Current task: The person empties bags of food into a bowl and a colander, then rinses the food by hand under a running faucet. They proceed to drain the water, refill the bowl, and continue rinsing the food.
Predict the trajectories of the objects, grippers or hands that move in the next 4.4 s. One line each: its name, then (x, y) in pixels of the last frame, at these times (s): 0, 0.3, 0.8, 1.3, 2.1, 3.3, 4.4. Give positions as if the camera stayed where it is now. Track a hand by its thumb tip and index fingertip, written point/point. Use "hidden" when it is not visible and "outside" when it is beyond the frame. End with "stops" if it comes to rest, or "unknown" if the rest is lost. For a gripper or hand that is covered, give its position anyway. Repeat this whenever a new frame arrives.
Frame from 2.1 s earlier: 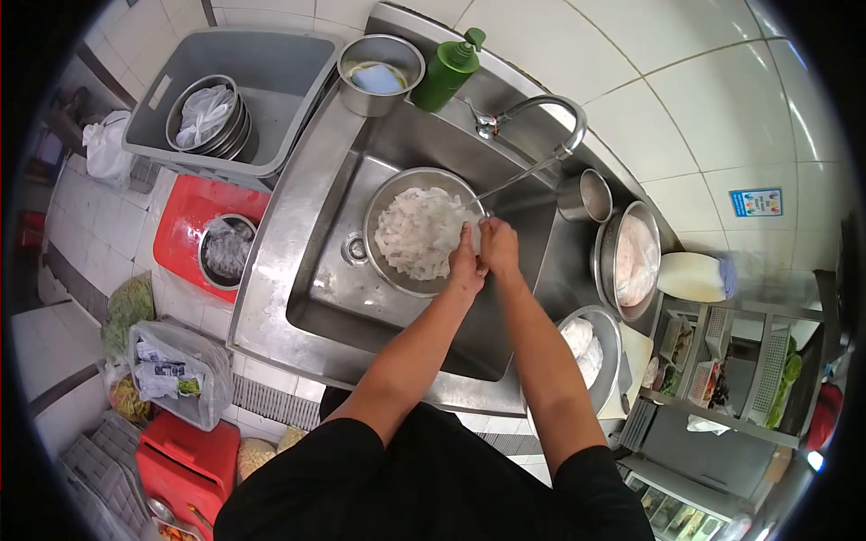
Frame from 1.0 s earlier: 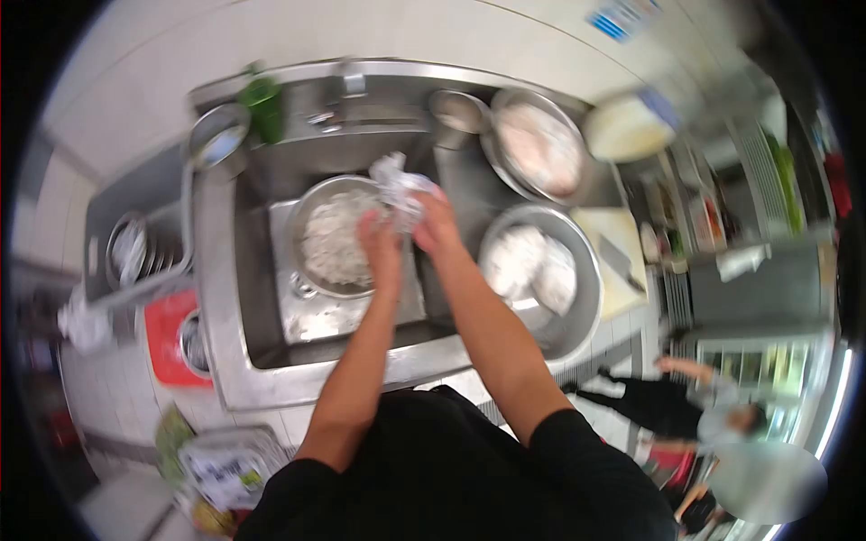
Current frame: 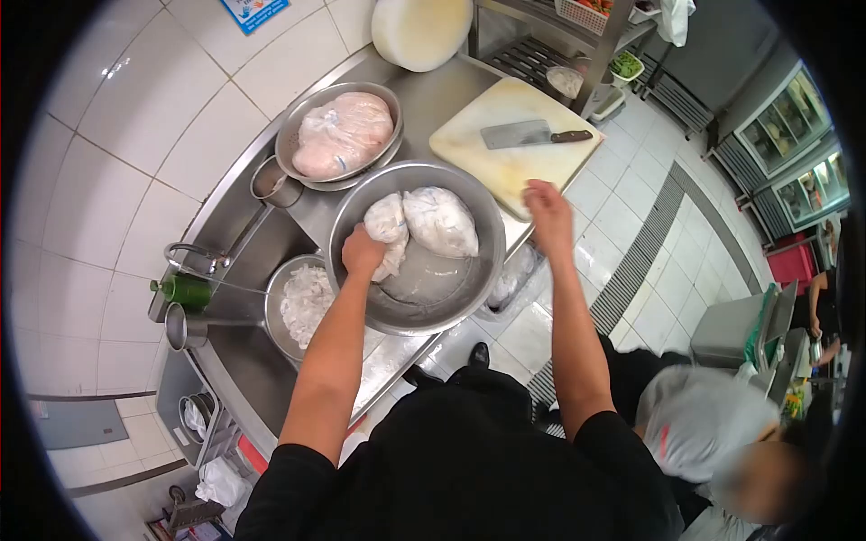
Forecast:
clear plastic food bag: (387, 233) (381, 241) (378, 242) (381, 247) (312, 230) (265, 294) (247, 278)
left hand: (381, 245)/(360, 227) (365, 242)/(374, 235) (379, 251)/(372, 242) (377, 245)/(372, 239) (284, 252)/(295, 232) (249, 303)/(260, 290) (264, 289)/(263, 286)
right hand: (528, 195)/(527, 185) (408, 244)/(394, 194) (384, 236)/(379, 205) (380, 221)/(373, 210) (317, 197)/(311, 193) (255, 290)/(266, 281) (244, 284)/(245, 275)

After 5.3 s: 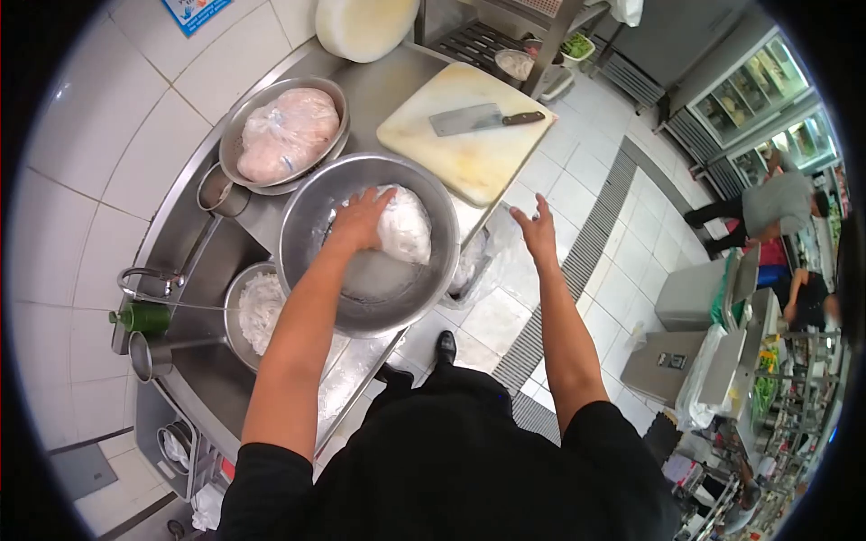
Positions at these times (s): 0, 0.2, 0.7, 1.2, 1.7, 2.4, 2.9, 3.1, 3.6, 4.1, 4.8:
clear plastic food bag: (401, 226) (401, 221) (369, 231) (370, 231) (367, 221) (382, 220) (376, 229) (388, 232) (275, 245) (237, 313) (247, 303)
left hand: (370, 235)/(391, 190) (370, 240)/(377, 198) (353, 227)/(350, 219) (369, 249)/(352, 222) (362, 240)/(344, 225) (349, 242)/(345, 252) (367, 241)/(349, 231) (375, 246)/(356, 226) (252, 276)/(251, 258) (221, 336)/(232, 317) (237, 321)/(245, 310)
right hand: (515, 209)/(538, 197) (433, 206)/(438, 186) (387, 252)/(375, 207) (382, 230)/(394, 204) (383, 228)/(388, 189) (348, 219)/(347, 210) (382, 197)/(389, 198) (400, 205)/(405, 206) (248, 220)/(256, 220) (201, 320)/(216, 294) (220, 306)/(225, 296)

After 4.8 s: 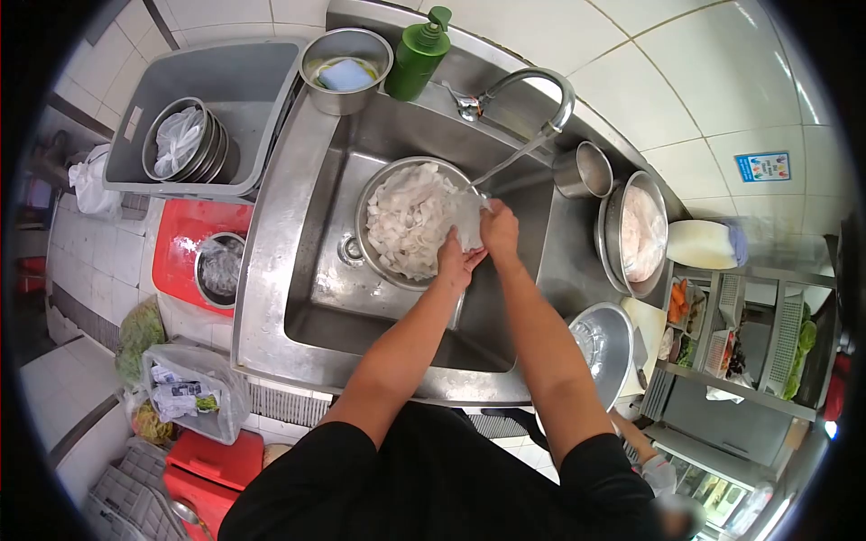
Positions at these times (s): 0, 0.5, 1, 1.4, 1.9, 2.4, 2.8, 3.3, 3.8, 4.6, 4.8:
clear plastic food bag: (467, 220) (480, 221) (483, 217) (487, 205) (471, 256) (638, 379) (615, 440) hidden hidden hidden hidden
large steel bowl: (593, 360) (593, 360) (593, 360) (593, 360) (593, 360) (593, 360) (582, 374) (568, 359) (507, 260) (438, 209) (435, 211)
left hand: (456, 225)/(470, 230) (499, 249)/(494, 239) (472, 218)/(465, 206) (470, 189)/(472, 181) (434, 274)/(442, 267) (527, 347)/(551, 318) (540, 377)/(572, 363) (517, 406)/(521, 395) (464, 330)/(455, 321) (420, 287)/(400, 275) (414, 293)/(395, 279)
right hand: (482, 208)/(487, 206) (496, 215)/(493, 202) (501, 201)/(496, 191) (502, 200)/(497, 191) (481, 251)/(484, 236) (642, 391)/(650, 385) (616, 448)/(617, 447) (570, 430)/(564, 424) (563, 426)/(559, 420) (545, 248)/(547, 229) (480, 143)/(482, 131)

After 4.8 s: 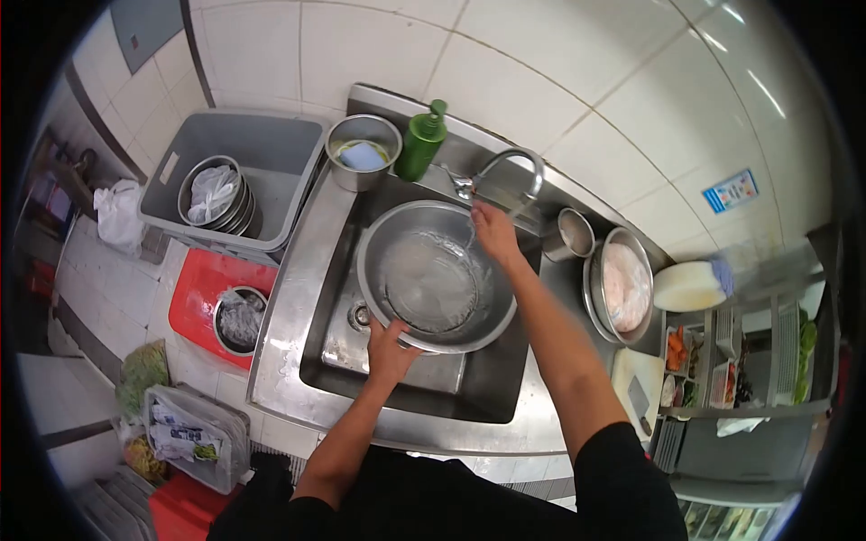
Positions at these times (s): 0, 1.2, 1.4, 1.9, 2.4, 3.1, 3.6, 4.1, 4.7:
large steel bowl: (437, 277) (424, 270) (416, 271) (403, 265) (446, 280) (439, 277) (421, 269) (441, 278) (435, 284)
left hand: (419, 346)/(403, 331) (419, 325)/(398, 316) (404, 308)/(388, 310) (380, 315)/(371, 320) (420, 347)/(411, 329) (424, 341)/(410, 325) (402, 323)/(386, 321) (424, 341)/(410, 323) (414, 347)/(400, 331)
right hand: (473, 215)/(475, 206) (465, 213)/(458, 220) (474, 197)/(463, 202) (484, 192)/(476, 203) (467, 248)/(465, 259) (473, 218)/(469, 230) (485, 196)/(477, 205) (476, 206)/(465, 212) (499, 292)/(501, 291)

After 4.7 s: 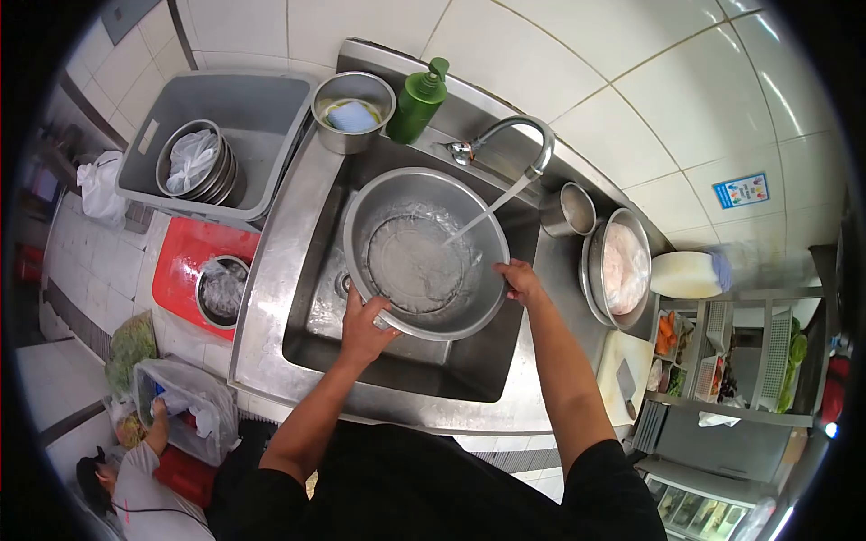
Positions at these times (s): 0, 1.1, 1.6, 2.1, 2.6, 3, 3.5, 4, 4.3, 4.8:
large steel bowl: (426, 254) (473, 276) (440, 267) (432, 267) (468, 291) (630, 289) (644, 272) stops
pile of white food slices: (384, 255) (384, 255) (384, 255) (384, 255) (384, 255) (384, 255) (384, 255) (406, 267) stops
left hand: (402, 326)/(387, 308) (424, 296)/(424, 295) (383, 272)/(385, 250) (404, 321)/(406, 316) (481, 355)/(484, 352) (598, 315)/(597, 304) (513, 254)/(517, 257) (429, 219)/(422, 215) (403, 245)/(399, 218) (393, 249)/(394, 233)
right hand: (493, 266)/(495, 264) (543, 314)/(548, 284) (485, 315)/(487, 309) (462, 274)/(474, 247) (498, 342)/(502, 306) (652, 408)/(647, 398) (545, 396)/(538, 393) (476, 216)/(468, 221) (454, 207)/(448, 212) (438, 212)/(436, 213)

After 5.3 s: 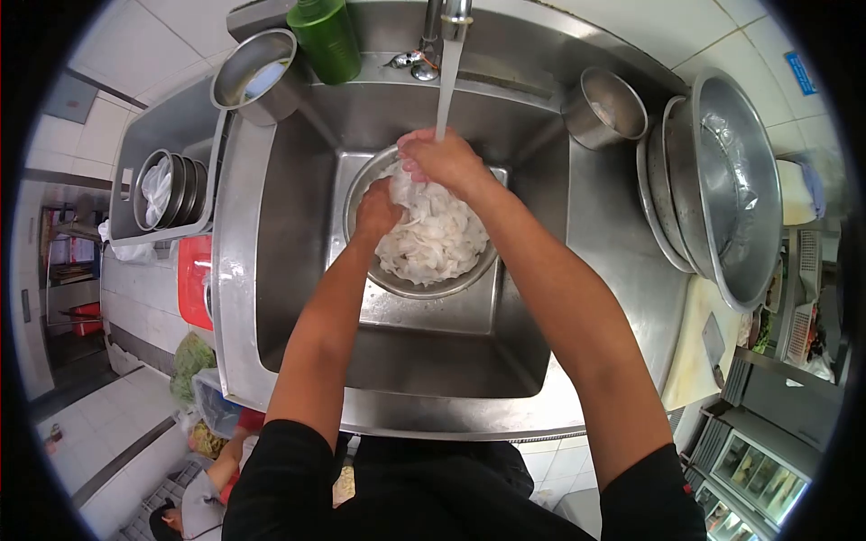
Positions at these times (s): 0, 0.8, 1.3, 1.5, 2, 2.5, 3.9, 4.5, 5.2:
pile of white food slices: (426, 226) (427, 238) (425, 254) (425, 254) (423, 252) (418, 235) (424, 222) stops
left hand: (400, 207)/(391, 179) (400, 210)/(408, 185) (407, 233)/(414, 209) (409, 232)/(414, 208) (416, 258)/(408, 231) (404, 290)/(436, 271) (412, 207)/(406, 181) (421, 215)/(402, 198) (419, 205)/(414, 182)
right hand: (399, 143)/(399, 154) (418, 202)/(409, 171) (428, 240)/(426, 207) (425, 237)/(430, 205) (428, 225)/(438, 198) (437, 207)/(436, 189) (408, 195)/(418, 175) (412, 195)/(437, 181) (427, 176)/(427, 183)

